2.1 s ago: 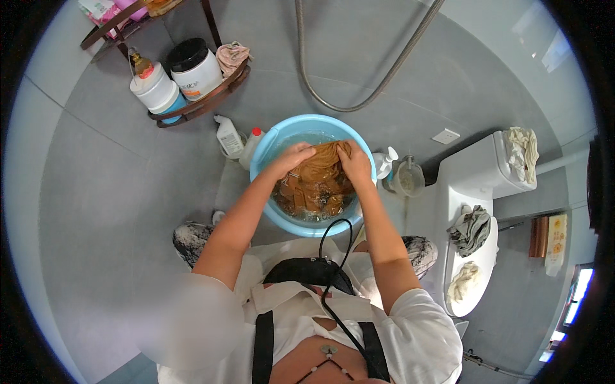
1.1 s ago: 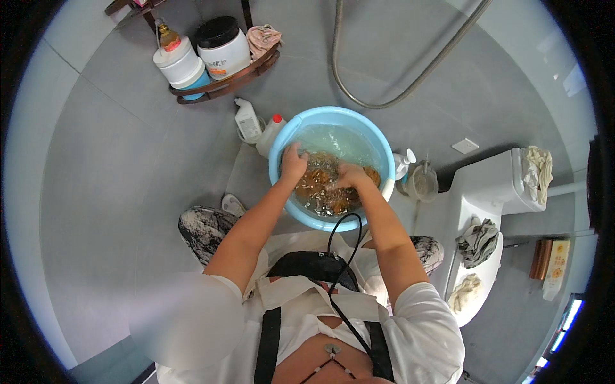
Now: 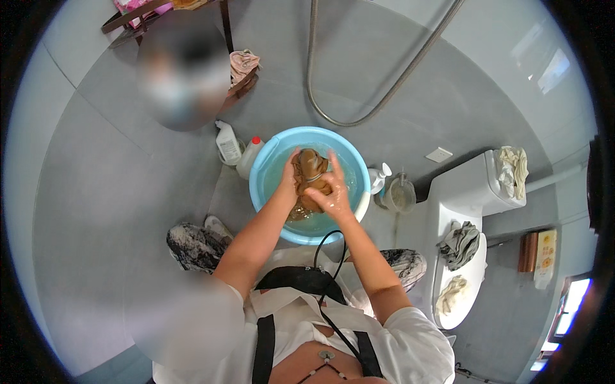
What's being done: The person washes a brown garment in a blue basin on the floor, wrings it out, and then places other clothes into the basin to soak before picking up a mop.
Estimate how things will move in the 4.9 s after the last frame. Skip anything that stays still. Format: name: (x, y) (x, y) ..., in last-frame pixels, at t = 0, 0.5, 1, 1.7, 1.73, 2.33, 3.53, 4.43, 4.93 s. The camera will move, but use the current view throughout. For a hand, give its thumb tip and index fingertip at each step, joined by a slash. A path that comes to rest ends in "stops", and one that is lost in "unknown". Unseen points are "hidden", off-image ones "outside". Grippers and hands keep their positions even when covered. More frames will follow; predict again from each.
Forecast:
brown garment: (311, 178) (320, 179) (309, 177) (309, 164) (308, 165) (331, 179) (332, 140) (331, 144) (309, 185)
left hand: (296, 148)/(313, 153) (306, 156)/(310, 159) (290, 134)/(298, 134) (278, 116)/(286, 115) (274, 117)/(281, 115) (300, 169)/(293, 163) (293, 87)/(314, 86) (306, 103)/(318, 100) (298, 195)/(302, 169)
right hand: (305, 190)/(316, 181) (339, 163)/(342, 166) (336, 191)/(340, 190) (346, 164)/(339, 152) (349, 164)/(343, 152) (367, 147)/(363, 139) (396, 111)/(380, 102) (386, 116)/(374, 107) (320, 204)/(323, 176)

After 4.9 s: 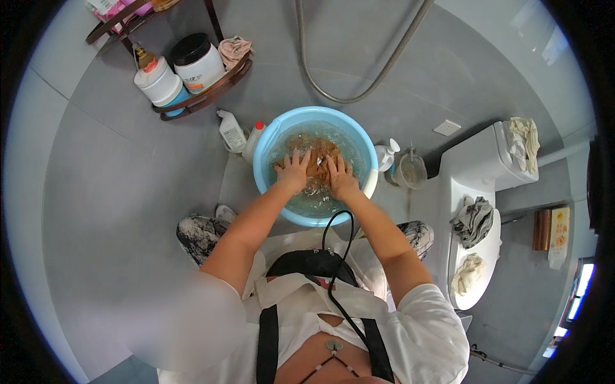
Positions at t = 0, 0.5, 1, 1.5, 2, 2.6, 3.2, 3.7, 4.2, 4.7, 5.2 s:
brown garment: (316, 166) (318, 167) (319, 149) (324, 106) (321, 128) (317, 163) (328, 150) (324, 145) (309, 165) (317, 174) (317, 163)
left hand: (306, 177)/(308, 150) (303, 170)/(308, 153) (326, 131)/(325, 117) (312, 73)/(318, 65) (298, 98)/(297, 91) (299, 163)/(282, 142) (323, 174)/(304, 120) (325, 157)/(314, 124) (305, 164)/(320, 152) (334, 177)/(334, 162) (323, 171)/(324, 148)
right hand: (329, 185)/(330, 156) (331, 171)/(335, 156) (330, 108)/(324, 100) (324, 175)/(339, 138) (345, 149)/(350, 140) (330, 176)/(330, 164) (346, 137)/(348, 111) (349, 127)/(346, 121) (342, 159)/(342, 119) (340, 131)/(343, 130) (348, 135)/(352, 139)

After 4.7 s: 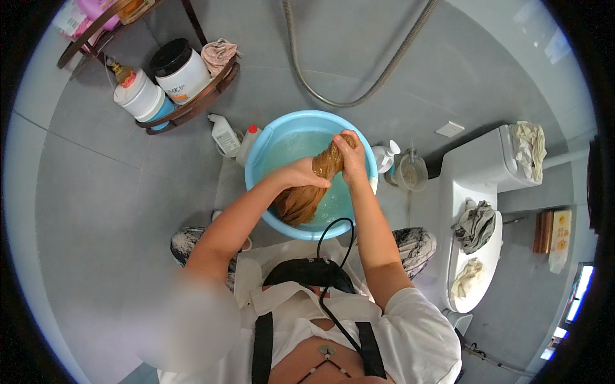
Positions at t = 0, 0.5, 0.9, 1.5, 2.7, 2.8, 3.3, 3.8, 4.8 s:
brown garment: (312, 182) (312, 170) (300, 170) (303, 184) (303, 175) (301, 178) (305, 187) (312, 189) (302, 171)
left hand: (329, 187)/(330, 170) (318, 179)/(320, 154) (310, 170)/(312, 150) (321, 182)/(327, 179) (319, 181)/(320, 157) (316, 180)/(322, 165) (323, 187)/(333, 181) (335, 181)/(325, 165) (298, 183)/(307, 155)
right hand: (336, 137)/(339, 135) (345, 140)/(348, 144) (348, 151)/(339, 127) (327, 138)/(331, 136) (347, 149)/(333, 126) (352, 150)/(333, 124) (335, 132)/(330, 128) (341, 134)/(339, 132) (346, 133)/(341, 127)

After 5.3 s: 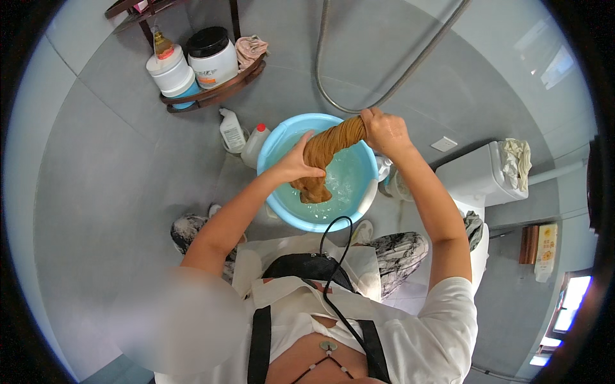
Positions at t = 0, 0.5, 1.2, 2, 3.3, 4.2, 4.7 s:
brown garment: (324, 154) (329, 151) (333, 163) (332, 155) (315, 148) (337, 146) (340, 148)
left hand: (322, 175)/(313, 133) (312, 161)/(313, 130) (320, 156)/(329, 128) (326, 146)/(328, 129) (326, 155)/(329, 136) (324, 165)/(325, 142) (331, 163)/(321, 126)
right hand: (371, 127)/(371, 120) (358, 167)/(364, 158) (339, 195)/(334, 194) (336, 175)/(328, 176) (357, 148)/(345, 129) (367, 130)/(363, 121) (370, 132)/(371, 128)

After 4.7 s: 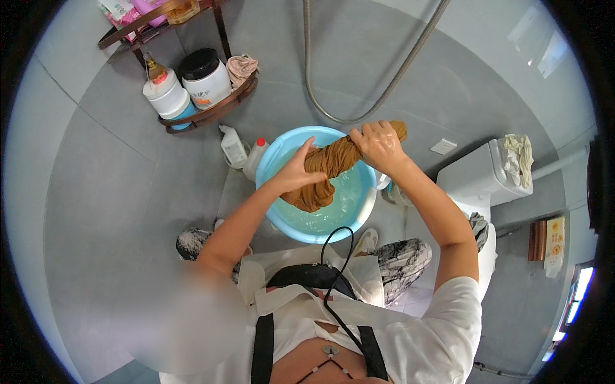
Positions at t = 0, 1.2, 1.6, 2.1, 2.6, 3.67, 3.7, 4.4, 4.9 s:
brown garment: (334, 159) (333, 159) (340, 177) (338, 179) (321, 178) (342, 176) (342, 177) (329, 173) (331, 167)
left hand: (326, 175)/(315, 139) (321, 173)/(314, 146) (318, 177)/(321, 150) (319, 163)/(320, 139) (315, 156)/(310, 137) (316, 179)/(319, 155) (315, 180)/(319, 156) (313, 195)/(325, 173) (325, 188)/(319, 154)
right hand: (363, 141)/(363, 137) (356, 168)/(361, 156) (345, 190)/(345, 189) (336, 187)/(332, 189) (329, 180)/(314, 181) (359, 190)/(342, 187) (356, 193)/(344, 189) (357, 162)/(335, 155) (356, 156)/(333, 138)

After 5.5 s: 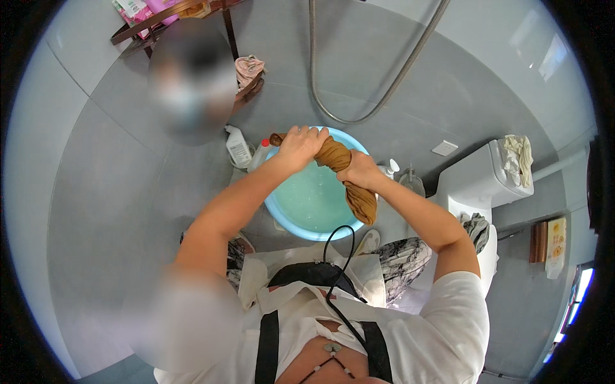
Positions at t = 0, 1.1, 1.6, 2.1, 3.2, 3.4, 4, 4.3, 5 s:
brown garment: (338, 163) (337, 186) (338, 166) (322, 172) (329, 172) (328, 177) (338, 168) (331, 166) (345, 166)
left hand: (315, 147)/(322, 133) (322, 160)/(330, 154) (319, 170)/(303, 134) (313, 143)/(309, 138) (298, 131)/(307, 131) (298, 136)/(305, 137) (302, 136)/(307, 134) (315, 148)/(314, 142) (322, 144)/(319, 131)
right hand: (340, 175)/(347, 162) (346, 201)/(330, 193) (344, 184)/(349, 166) (331, 195)/(338, 174) (353, 176)/(359, 150) (350, 191)/(346, 181) (338, 183)/(372, 160) (341, 188)/(348, 182) (375, 131)/(370, 136)

